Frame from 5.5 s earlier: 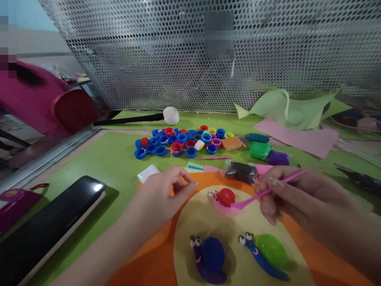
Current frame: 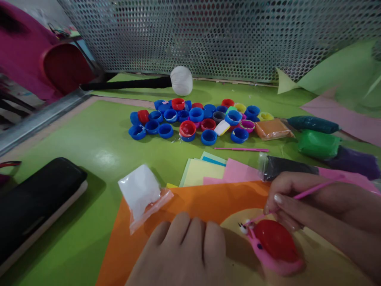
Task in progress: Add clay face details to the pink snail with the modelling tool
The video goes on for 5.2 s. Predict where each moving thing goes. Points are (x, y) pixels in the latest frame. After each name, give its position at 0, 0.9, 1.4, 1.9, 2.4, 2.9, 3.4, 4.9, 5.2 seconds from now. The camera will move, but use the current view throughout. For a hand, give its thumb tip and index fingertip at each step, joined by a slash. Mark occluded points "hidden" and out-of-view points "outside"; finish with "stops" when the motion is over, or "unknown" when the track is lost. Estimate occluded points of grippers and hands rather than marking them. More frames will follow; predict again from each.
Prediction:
pink modelling tool: (299, 196) (300, 196) (300, 196) (301, 197) (328, 218) (311, 210) (311, 212) (307, 211) (307, 209)
right hand: (266, 203)/(283, 231) (259, 189)/(269, 216) (265, 195)/(279, 226) (268, 199)/(275, 222) (285, 212)/(287, 238) (276, 209)/(277, 229) (278, 215)/(296, 259) (276, 208)/(286, 250) (272, 204)/(280, 243)

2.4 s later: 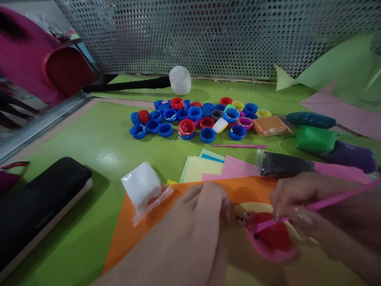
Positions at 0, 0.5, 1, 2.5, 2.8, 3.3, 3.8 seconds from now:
pink modelling tool: (316, 207) (302, 201) (301, 202) (298, 201) (298, 199) (294, 197) (290, 192)
left hand: (202, 231)/(219, 231) (204, 234)/(217, 224) (203, 230)/(221, 218) (205, 233)/(222, 224) (207, 230)/(220, 223) stops
right hand: (276, 203)/(279, 227) (270, 201)/(271, 220) (270, 205)/(288, 246) (269, 199)/(279, 239) (265, 195)/(273, 232) (266, 192)/(281, 229) (264, 187)/(281, 225)

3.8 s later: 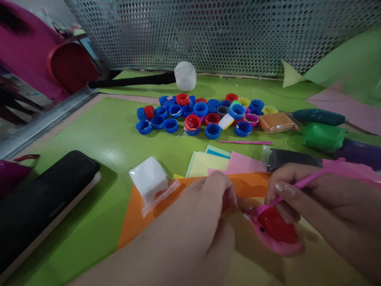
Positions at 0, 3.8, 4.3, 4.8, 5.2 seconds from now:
pink modelling tool: (299, 185) (305, 199) (317, 215) (333, 234) (361, 253)
orange paper sheet with clay snails: (256, 256) (256, 256) (253, 249) (252, 253) (256, 252)
bag of white clay: (151, 183) (151, 183) (151, 183) (147, 170) (146, 172)
left hand: (211, 219)/(226, 216) (211, 206)/(226, 210) (206, 202)/(218, 196) (207, 173)/(203, 185) (220, 170)/(203, 179)
right hand: (272, 180)/(288, 218) (281, 194)/(276, 211) unknown

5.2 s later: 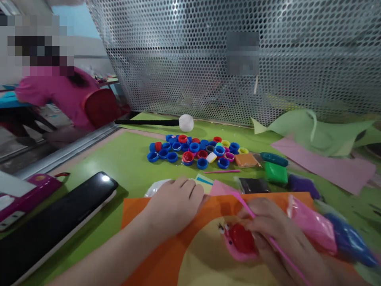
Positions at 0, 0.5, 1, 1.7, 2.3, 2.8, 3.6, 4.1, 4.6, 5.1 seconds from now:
pink modelling tool: (271, 240) (267, 214) (240, 182) (290, 237) (289, 235) (312, 238) hidden hidden hidden outside
orange paper sheet with clay snails: (229, 262) (238, 277) (223, 274) (221, 283) (219, 280) stops
bag of white clay: (157, 188) (160, 175) (159, 169) stops
left hand: (203, 191)/(193, 198) (196, 192)/(196, 181) (193, 190)/(197, 178) (225, 237)/(231, 215) (231, 242)/(254, 215) (223, 212)/(201, 168) (223, 260)/(216, 202) outside/(221, 212) (242, 284)/(226, 229) outside/(229, 219)
right hand: (254, 234)/(246, 232) (250, 215)/(242, 206) (227, 177)/(226, 165) (263, 219)/(249, 209) (261, 224)/(247, 212) (284, 223)/(261, 217) unknown

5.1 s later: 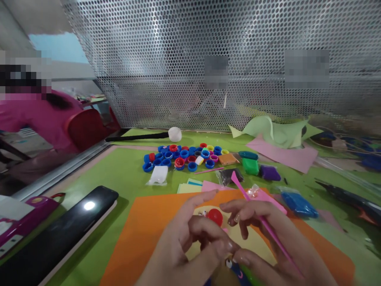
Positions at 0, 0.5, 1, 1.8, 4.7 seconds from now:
pink modelling tool: (265, 224) (266, 218) (258, 218) (255, 217) (282, 254)
left hand: (229, 233)/(213, 195) (214, 228)/(202, 188) (215, 227)/(215, 198) (230, 235)/(223, 209) (224, 243)/(213, 202)
right hand: (229, 242)/(238, 222) (233, 238)/(238, 222) (234, 244)/(233, 221) (246, 237)/(233, 219) (300, 242)/(283, 270)

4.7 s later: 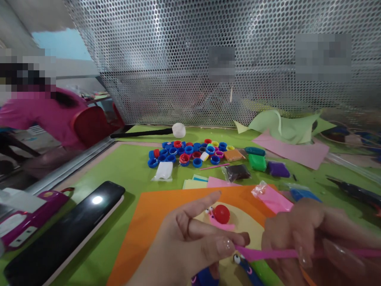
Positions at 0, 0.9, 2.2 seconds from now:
pink modelling tool: (301, 253) (283, 235) (233, 200)
left hand: (238, 240)/(221, 198) (239, 240)/(227, 206) (201, 204)/(193, 217)
right hand: (322, 241)/(301, 270) (287, 215)/(279, 235) (228, 198)/(231, 212)

